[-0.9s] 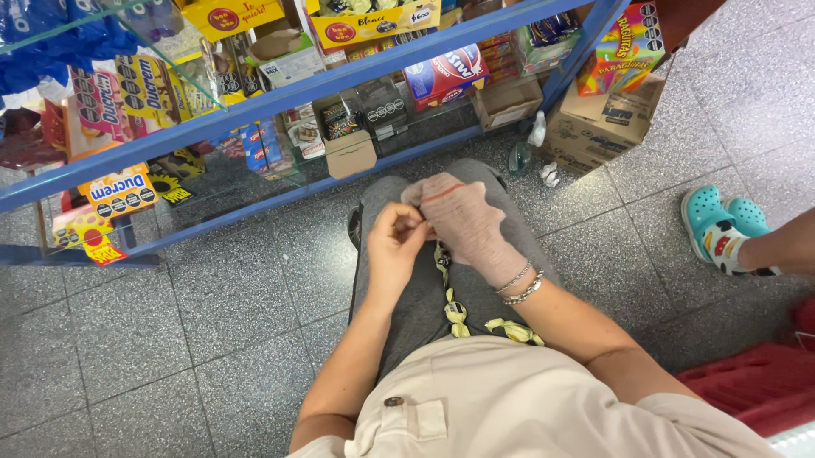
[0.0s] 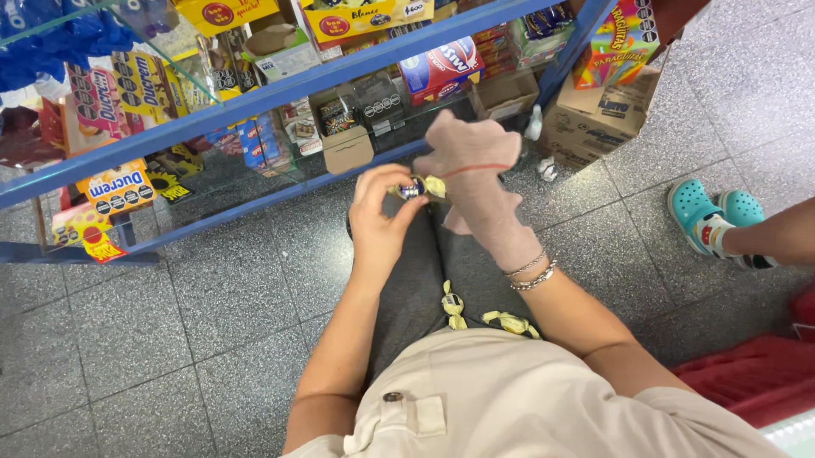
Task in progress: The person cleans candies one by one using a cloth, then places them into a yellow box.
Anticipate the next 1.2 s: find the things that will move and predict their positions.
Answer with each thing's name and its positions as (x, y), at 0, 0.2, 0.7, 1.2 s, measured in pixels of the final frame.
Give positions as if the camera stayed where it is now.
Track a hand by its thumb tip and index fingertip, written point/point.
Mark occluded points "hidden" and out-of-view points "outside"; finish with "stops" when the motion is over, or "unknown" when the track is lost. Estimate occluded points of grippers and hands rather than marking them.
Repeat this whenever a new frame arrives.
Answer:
yellow-wrapped round candy: (415, 188) (415, 174) (425, 152) hidden
pinkish-beige cloth with red stripe: (476, 181) (470, 201) (492, 176) (440, 192)
left hand: (430, 205)/(418, 190) (430, 187)/(428, 158) (439, 172)/(432, 139) outside
right hand: (431, 194)/(452, 163) (421, 193)/(445, 165) (444, 142)/(453, 141) (486, 194)/(383, 192)

